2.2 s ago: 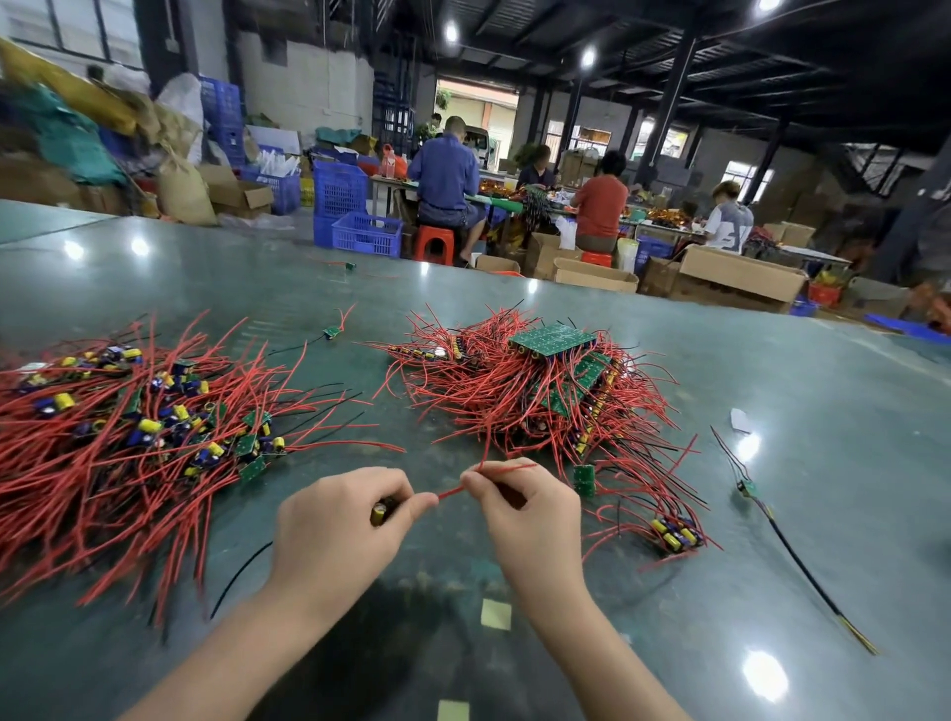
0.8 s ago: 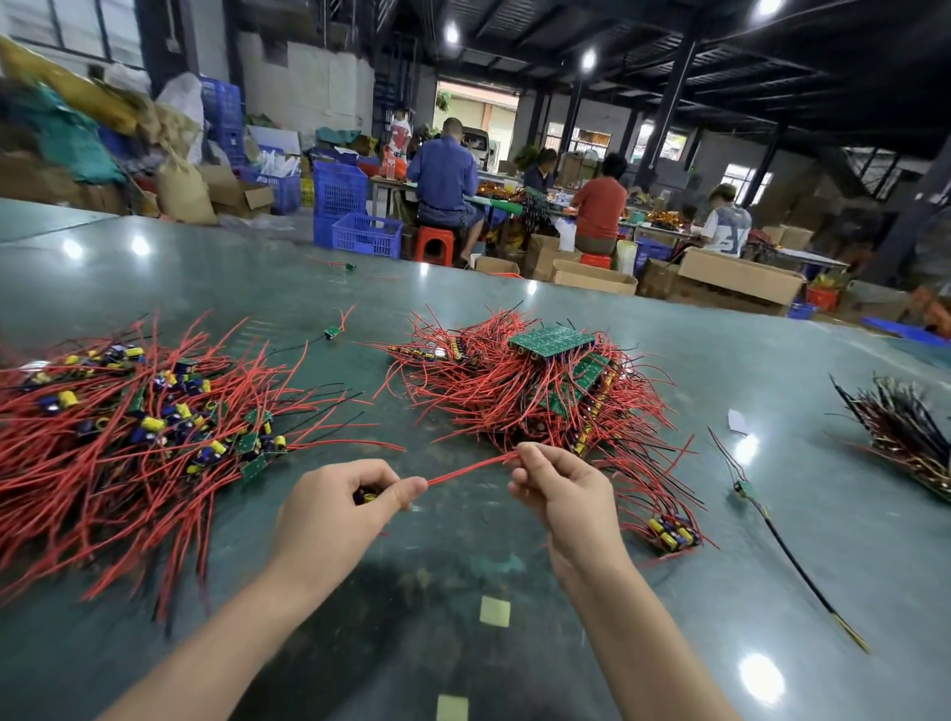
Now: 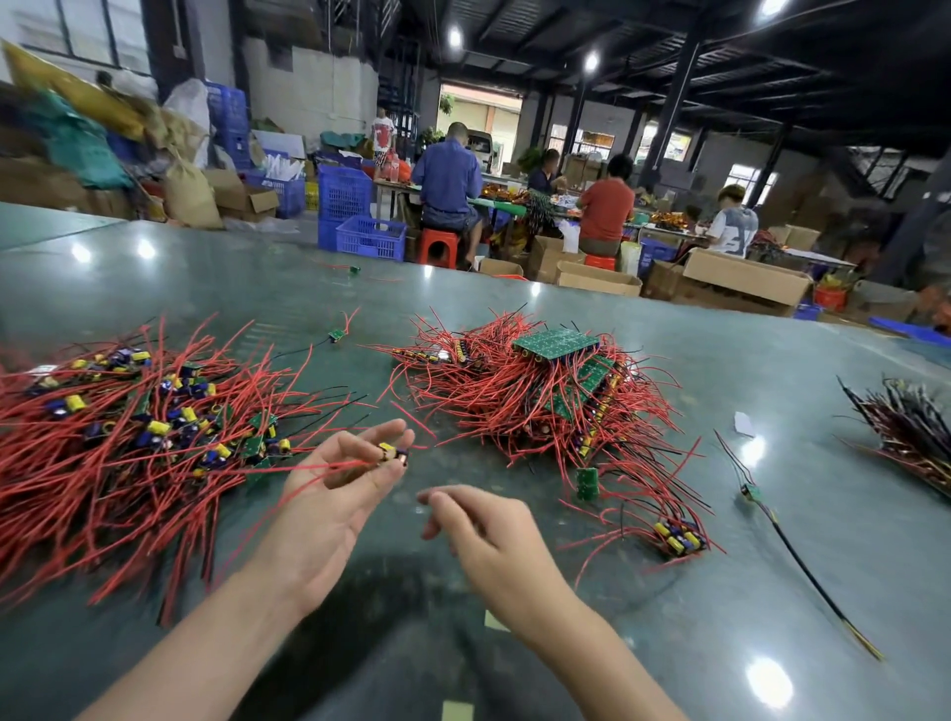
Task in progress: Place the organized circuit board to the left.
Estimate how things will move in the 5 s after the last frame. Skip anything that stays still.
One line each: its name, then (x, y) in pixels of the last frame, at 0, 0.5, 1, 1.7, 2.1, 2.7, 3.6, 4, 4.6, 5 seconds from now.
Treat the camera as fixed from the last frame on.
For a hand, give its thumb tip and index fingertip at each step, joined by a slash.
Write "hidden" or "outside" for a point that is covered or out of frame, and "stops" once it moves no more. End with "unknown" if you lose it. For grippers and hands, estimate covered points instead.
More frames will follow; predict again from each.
small circuit board with red and black wires: (391, 453) (444, 493) (447, 529) (417, 511) (441, 524) (405, 527) (407, 512) (399, 514) (386, 516) (381, 509)
left hand: (397, 474)/(376, 463) (464, 531)/(445, 513) (449, 527)/(461, 509) (427, 492)/(446, 503) (452, 520)/(457, 549) (444, 516)/(446, 540) (439, 488)/(446, 524) (451, 494)/(457, 530) (435, 497)/(418, 540) (439, 490)/(400, 534)
right hand: (430, 496)/(411, 509) (447, 481)/(423, 478) (451, 476)/(439, 486) (478, 451)/(446, 470) (461, 472)/(432, 472) (500, 451)/(486, 469) (502, 444)/(467, 442) (470, 465)/(445, 472) (465, 479)/(453, 495) (519, 436)/(494, 452)

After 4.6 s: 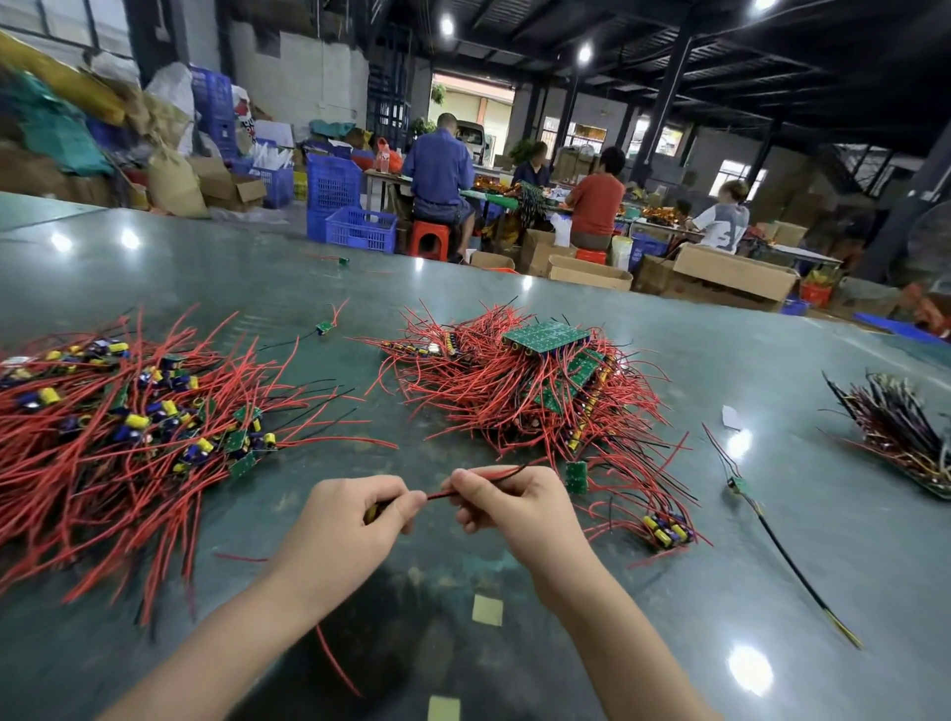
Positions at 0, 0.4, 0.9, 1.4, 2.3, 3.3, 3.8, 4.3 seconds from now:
small circuit board with red and black wires: (373, 511) (367, 504) (362, 493) (364, 497) (367, 502) (391, 490) (438, 487) (443, 509)
left hand: (422, 491)/(405, 535) (427, 485)/(387, 529) (417, 476)/(436, 478) (430, 486)/(444, 497) (419, 484)/(414, 496) (438, 493)/(431, 460) (421, 482)/(436, 513) (431, 526)/(438, 536)
right hand: (453, 474)/(441, 490) (507, 430)/(483, 446) (511, 430)/(479, 429) (449, 460)/(433, 475) (487, 446)/(468, 450) (542, 420)/(517, 419) (582, 407)/(558, 407) (571, 410)/(549, 406)

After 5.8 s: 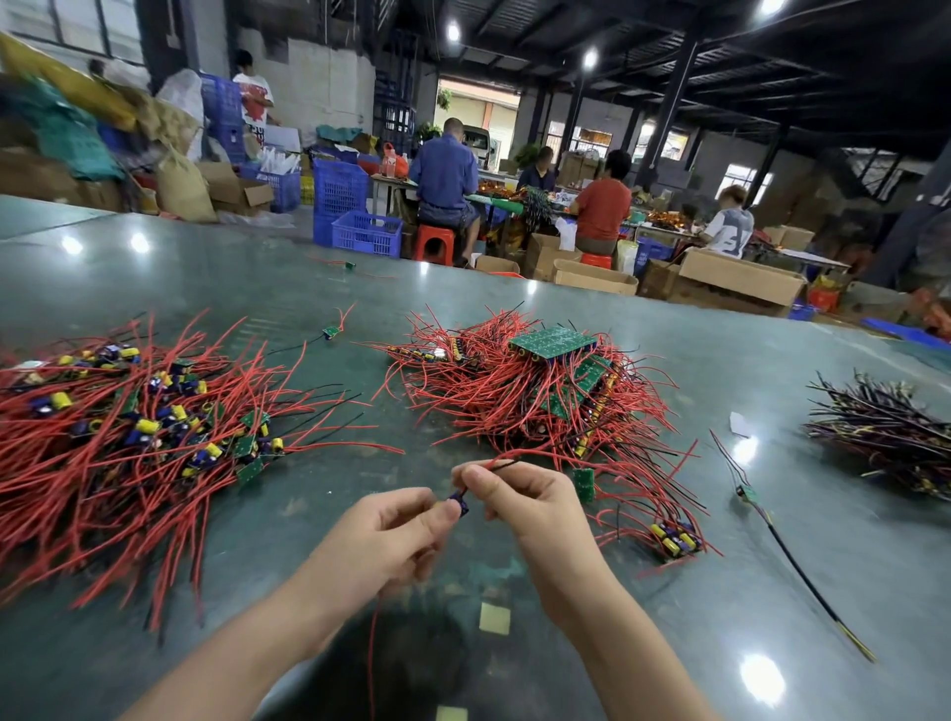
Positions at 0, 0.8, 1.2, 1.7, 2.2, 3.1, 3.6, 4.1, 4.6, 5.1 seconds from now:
small circuit board with red and black wires: (456, 505) (438, 485) (419, 469) (414, 486) (444, 462) (327, 448) (265, 440) stops
small circuit board with red and black wires: (584, 491) (584, 491) (584, 491) (584, 491) (584, 491) (584, 491) (584, 491) (584, 491) (598, 485) (463, 473)
small circuit board with red and black wires: (584, 476) (584, 476) (584, 476) (584, 476) (584, 476) (584, 476) (584, 476) (584, 476) (596, 475) (481, 474)
left hand: (461, 501)/(437, 539) (443, 485)/(428, 527) (436, 473)/(411, 506) (439, 483)/(390, 517) (376, 466)/(343, 498) (271, 461)/(266, 435) (391, 502)/(403, 497) (379, 514)/(406, 492) (388, 510)/(415, 500) (443, 515)/(444, 474)
right hand: (457, 473)/(447, 484) (497, 444)/(487, 461) (527, 448)/(509, 458) (548, 437)/(530, 454) (579, 417)/(567, 435) (636, 514)/(588, 498) (634, 502)/(590, 472) (598, 442)/(574, 400) (598, 483)/(584, 433) (453, 485)/(461, 457)

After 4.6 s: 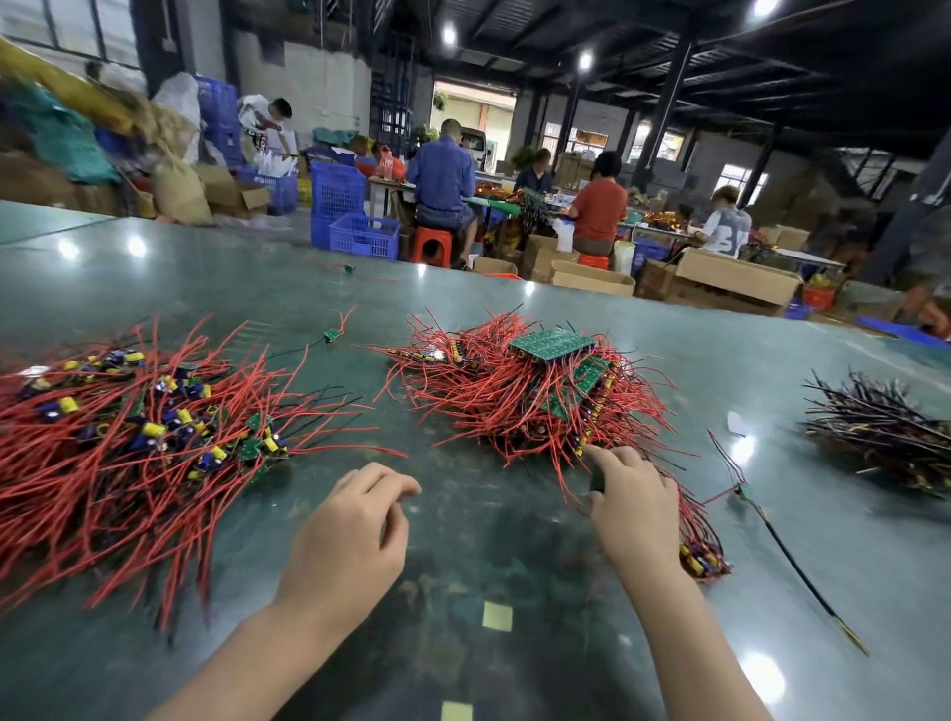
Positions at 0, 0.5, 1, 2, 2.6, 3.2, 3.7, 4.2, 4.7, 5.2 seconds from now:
small circuit board with red and black wires: (597, 485) (466, 473) (439, 490) (426, 481) (422, 477) (364, 455) (415, 498) (473, 492) (433, 514) (438, 512)
small circuit board with red and black wires: (596, 474) (484, 475) (454, 481) (448, 479) (448, 475) hidden hidden hidden hidden hidden
left hand: (392, 511)/(419, 501) (447, 515)/(447, 475) (431, 495)/(436, 475) (429, 503)/(426, 468) (435, 497)/(424, 472) (384, 462)/(363, 445) (422, 521)/(426, 469) (433, 529)/(462, 528) (441, 506)/(456, 528) (430, 506)/(454, 521)
right hand: (598, 483)/(584, 433) (456, 485)/(464, 457) (446, 496)/(439, 456) (446, 499)/(441, 459) (449, 494)/(444, 450) (504, 487)/(493, 435) (424, 493)/(416, 476) (479, 471)/(474, 461) (441, 491)/(434, 481) (451, 481)/(442, 472)

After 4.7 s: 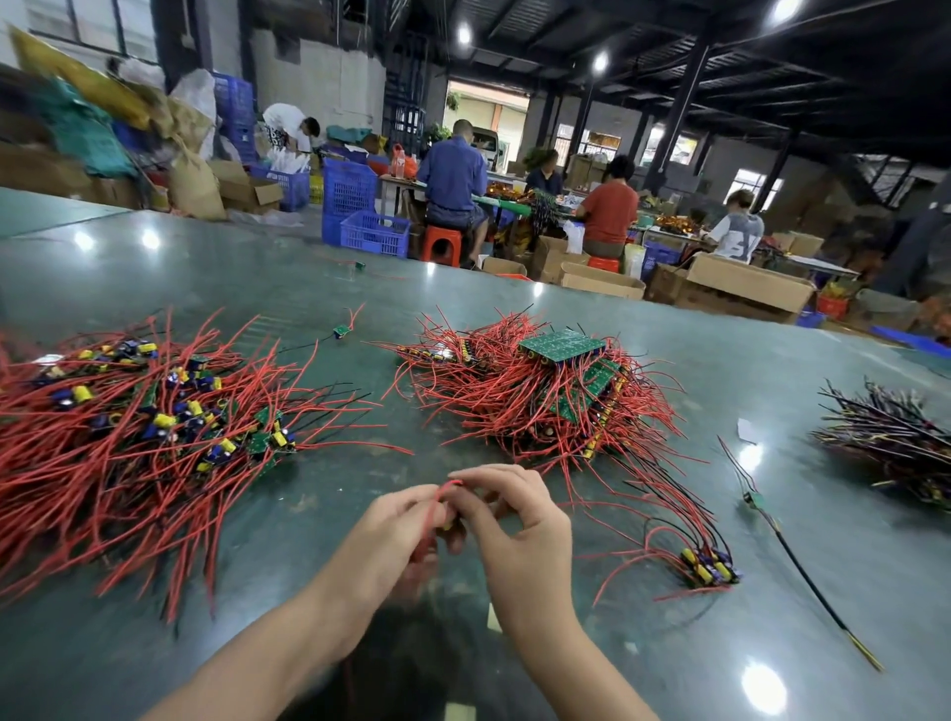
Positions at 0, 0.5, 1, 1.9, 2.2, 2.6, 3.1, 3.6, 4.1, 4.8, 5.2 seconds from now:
small circuit board with red and black wires: (441, 513) (446, 511) (422, 520) (382, 492) (389, 499) (380, 492) (381, 499) (385, 461) (434, 455) (458, 498) (452, 524)
left hand: (449, 505)/(464, 528) (439, 505)/(462, 521) (454, 511)/(424, 529) (424, 480)/(409, 510) (431, 486)/(414, 521) (422, 484)/(404, 519) (423, 495)/(401, 530) (385, 447)/(420, 464) (439, 490)/(438, 442) (457, 485)/(463, 510) (453, 503)/(473, 530)
right hand: (450, 490)/(443, 479) (460, 480)/(452, 470) (461, 479)/(459, 478) (481, 468)/(463, 467) (510, 454)/(499, 451) (522, 447)/(515, 446) (526, 445)/(525, 452) (556, 440)/(528, 442) (462, 460)/(423, 477) (460, 481)/(454, 475) (470, 472)/(468, 465)

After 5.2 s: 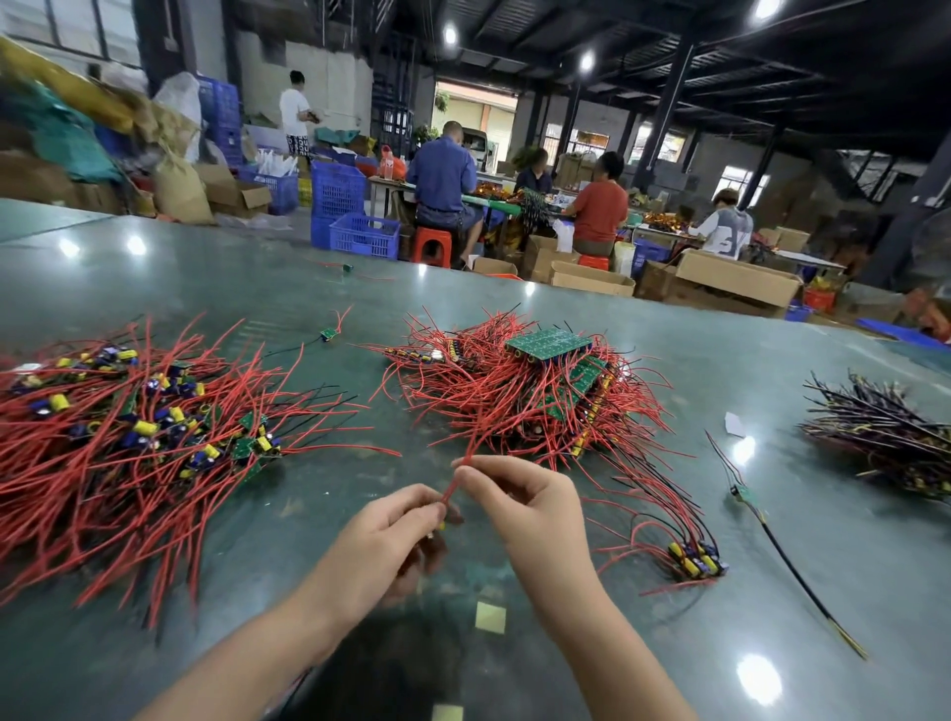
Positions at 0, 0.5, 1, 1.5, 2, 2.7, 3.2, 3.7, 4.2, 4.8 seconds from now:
small circuit board with red and black wires: (435, 525) (409, 535) (415, 544) hidden hidden hidden hidden hidden (255, 502) (255, 502)
small circuit board with red and black wires: (496, 491) (496, 491) (496, 491) (496, 491) (496, 491) (496, 491) (496, 491) (490, 507) (465, 503) (430, 520)
left hand: (437, 504)/(457, 530) (440, 506)/(430, 522) (444, 494)/(439, 561) (423, 515)/(384, 553) (424, 519)/(382, 560) (424, 506)/(381, 543) (394, 495)/(356, 530) (336, 477)/(340, 438) (457, 556)/(449, 487) (419, 531)/(442, 516)
right hand: (454, 472)/(450, 465) (477, 455)/(472, 465) (486, 455)/(475, 463) (509, 445)/(497, 465) (520, 449)/(519, 456) (533, 439)/(521, 454) (517, 447)/(511, 451) (507, 497)/(497, 484) (469, 501)/(470, 491) (455, 502)/(441, 476)

